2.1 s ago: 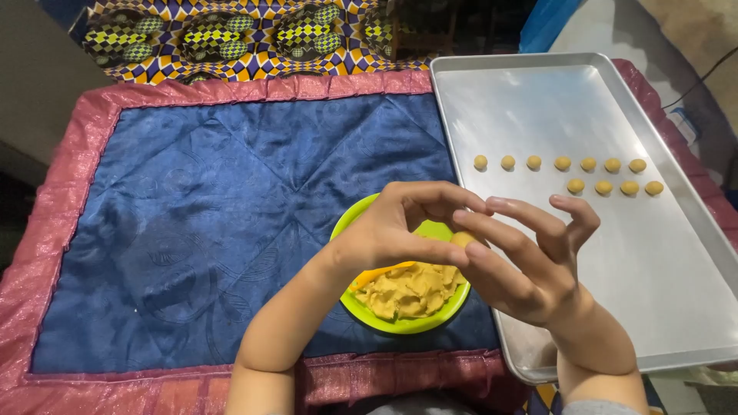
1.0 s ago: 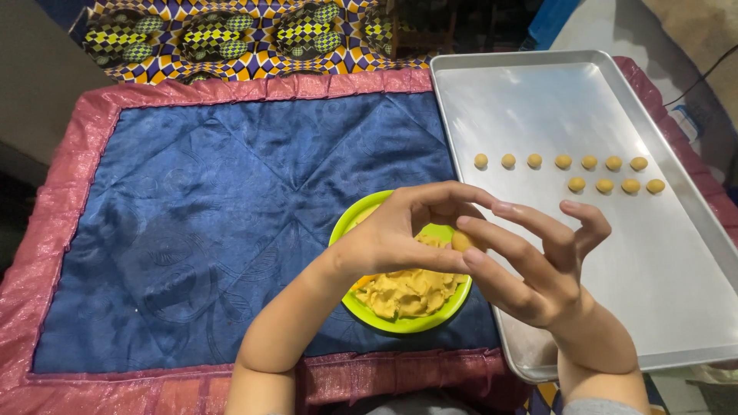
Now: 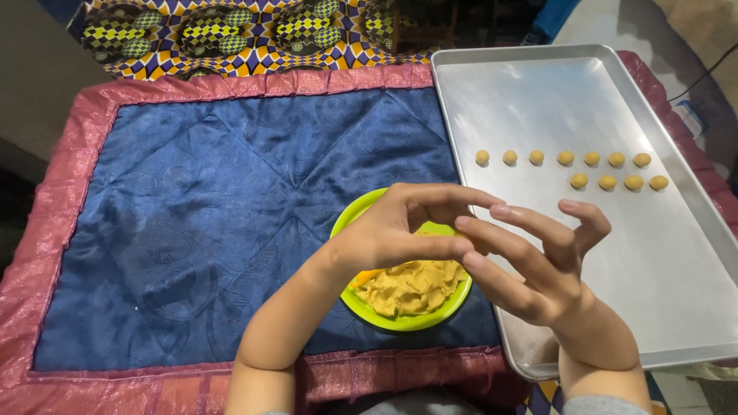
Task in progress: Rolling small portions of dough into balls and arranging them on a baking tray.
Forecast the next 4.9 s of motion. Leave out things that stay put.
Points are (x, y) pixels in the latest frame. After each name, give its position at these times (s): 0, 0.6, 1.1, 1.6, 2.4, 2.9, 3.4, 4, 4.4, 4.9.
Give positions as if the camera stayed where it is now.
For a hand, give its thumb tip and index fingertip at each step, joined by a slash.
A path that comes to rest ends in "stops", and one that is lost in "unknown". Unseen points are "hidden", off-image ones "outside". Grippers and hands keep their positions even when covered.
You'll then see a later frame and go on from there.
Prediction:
small yellow dough ball: (464, 237) (465, 234) (468, 240) (465, 240) (471, 245) (469, 242) (467, 233) (466, 231) (474, 225) (486, 219)
left hand: (471, 249)/(498, 204) (469, 242)/(492, 199) (468, 259)/(502, 202) (467, 265)/(494, 208) (466, 247)/(501, 214) (473, 257)/(498, 208) (472, 248)/(489, 210) (472, 248)/(492, 203) (475, 234)/(490, 198) (491, 232)/(498, 200)
right hand: (465, 250)/(468, 255) (455, 232)/(469, 247) (471, 242)/(469, 254) (467, 241)/(465, 253) (462, 247)/(469, 255) (471, 247)/(467, 251) (475, 236)/(466, 243) (480, 237)/(469, 241) (467, 276)/(511, 205) (615, 162)/(592, 149)

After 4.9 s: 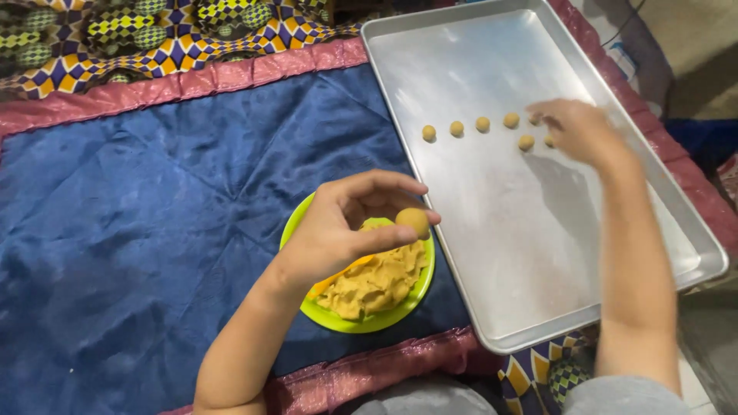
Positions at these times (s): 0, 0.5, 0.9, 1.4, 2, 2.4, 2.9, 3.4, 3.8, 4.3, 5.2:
small yellow dough ball: (412, 222) (418, 212) (430, 229) (429, 239) (504, 113) (498, 142) stops
left hand: (418, 237)/(423, 198) (422, 227)/(426, 187) (436, 257)/(443, 174) (434, 259)/(446, 177) (415, 216)/(418, 155) (418, 221)/(427, 169) (421, 229)/(431, 177) (421, 228)/(433, 178) (419, 216)/(431, 183) stops
right hand: (551, 120)/(529, 109) (557, 140)/(524, 150) (479, 243)/(462, 195) (426, 245)/(416, 226) (493, 124)/(498, 104) (497, 150)/(494, 136) (491, 157)/(492, 132) (497, 147)/(492, 130) (532, 134)/(521, 131) (498, 157)/(490, 140) (519, 152)/(514, 139)

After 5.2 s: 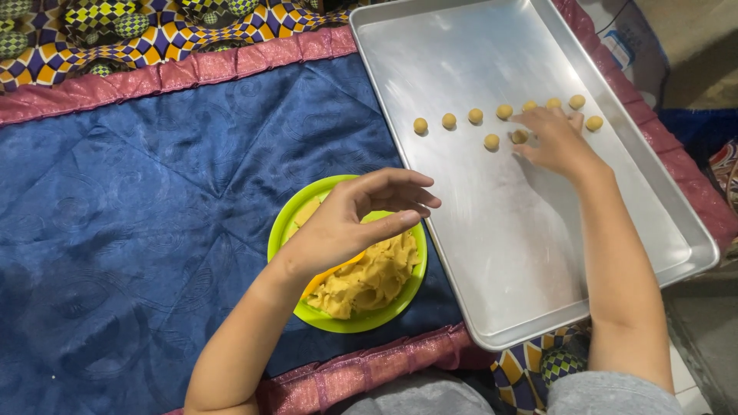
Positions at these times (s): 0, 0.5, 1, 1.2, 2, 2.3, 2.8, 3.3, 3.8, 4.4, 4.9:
orange measuring spoon: (332, 271) (332, 271) (332, 271) (332, 271) (332, 271) (332, 271) (342, 257) (291, 243) (293, 247) (327, 259) (326, 267)
small lump of yellow dough: hidden hidden hidden hidden hidden hidden hidden hidden hidden (344, 242) (330, 253)
left hand: (419, 217)/(431, 189) (420, 219)/(432, 190) (419, 221)/(434, 194) (418, 220)/(433, 193) (419, 224)/(434, 196) (414, 231)/(433, 200) (338, 275)/(326, 259) (303, 252)/(305, 247) (298, 251)/(306, 246) (324, 273)/(326, 268) (327, 277)/(328, 271)
right hand: (516, 147)/(511, 133) (491, 147)/(490, 148) (474, 143)/(472, 115) (471, 140)/(469, 116) (493, 151)/(493, 145) (488, 155)/(488, 123) (420, 199)/(406, 174) (355, 241)/(347, 230) (352, 217)/(342, 210) (349, 247)/(334, 233) (338, 265)/(316, 254)

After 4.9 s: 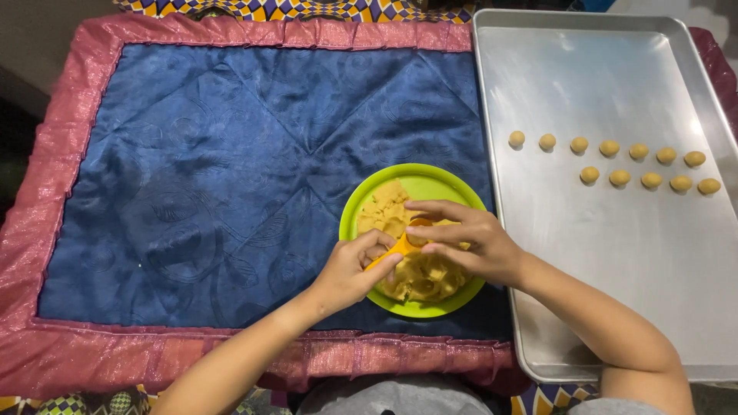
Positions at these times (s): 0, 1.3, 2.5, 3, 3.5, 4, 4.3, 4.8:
orange measuring spoon: (401, 247) (412, 259) (410, 260) (400, 241) (400, 241) (404, 243) (405, 253) (411, 259)
small lump of yellow dough: (420, 233) (430, 249) (430, 249) (414, 228) (415, 228) (418, 231) (422, 238) (429, 244)
left hand: (398, 257)/(399, 251) (405, 268)/(409, 257) (406, 269)/(408, 260) (395, 254)/(395, 247) (395, 256)/(394, 247) (396, 256)/(397, 250) (401, 265)/(403, 257) (408, 269)/(409, 259)
right hand: (423, 247)/(408, 230) (441, 244)/(408, 244) (420, 244)/(406, 242) (440, 237)/(443, 222) (453, 236)/(442, 227) (443, 233)/(432, 223) (426, 241)/(419, 219) (426, 252)/(408, 239)

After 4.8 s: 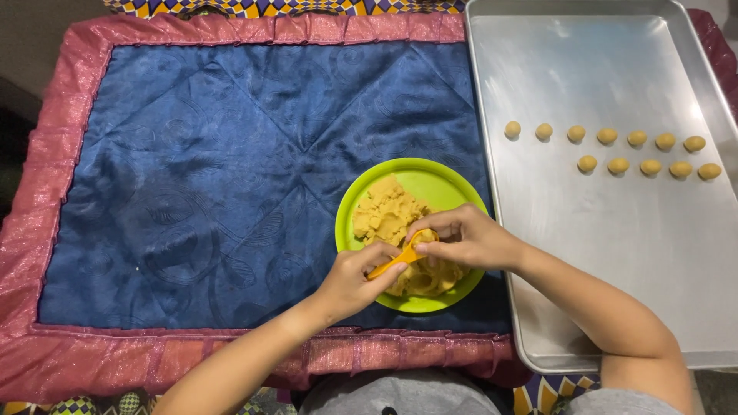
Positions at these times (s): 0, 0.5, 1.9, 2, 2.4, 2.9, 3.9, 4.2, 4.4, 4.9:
orange measuring spoon: (406, 255) (407, 253) (399, 245) (397, 242) (398, 255) (404, 253) (404, 237) stops
small lump of yellow dough: (423, 239) (423, 241) (415, 231) (413, 228) (420, 238) (418, 239) (463, 175) (469, 182) (467, 192) (469, 188)
left hand: (403, 265)/(403, 255) (399, 265)/(401, 255) (393, 257)/(394, 249) (391, 255)/(391, 246) (399, 261)/(400, 252) (399, 261)/(404, 252) (389, 242)/(384, 215) (388, 244)/(385, 217) stops
right hand: (420, 247)/(401, 235) (427, 233)/(403, 219) (436, 208)/(416, 214) (434, 219)/(418, 223) (408, 250)/(401, 226) (418, 234)/(405, 217) (466, 198)/(445, 152) (475, 183)/(456, 175) (477, 187)/(454, 184) (459, 195)/(447, 176)

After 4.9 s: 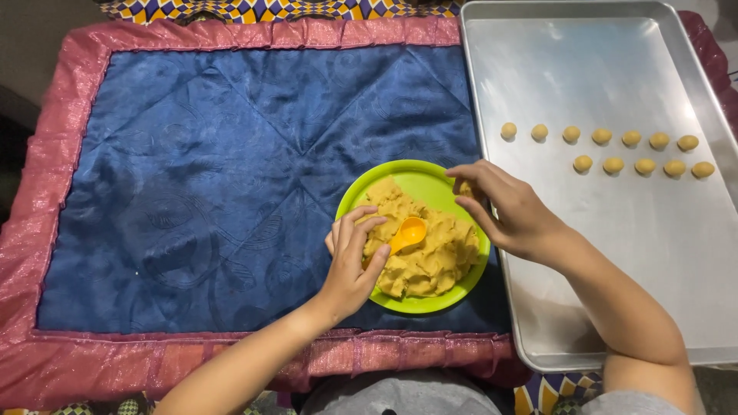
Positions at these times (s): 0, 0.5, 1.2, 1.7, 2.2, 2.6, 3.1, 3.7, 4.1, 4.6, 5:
small lump of yellow dough: (467, 189) (463, 185) (451, 196) (459, 200) (455, 191) (452, 193) (452, 196) (451, 194) (464, 180) (457, 186) (451, 195)
right hand: (458, 195)/(445, 177) (468, 190)/(442, 157) (456, 200)/(440, 190) (443, 210)/(442, 196) (460, 194)/(437, 188) (445, 202)/(435, 179) (444, 211)/(426, 178) (445, 200)/(430, 185) (451, 184)/(443, 160) (451, 197)/(438, 148) (450, 196)/(437, 188)

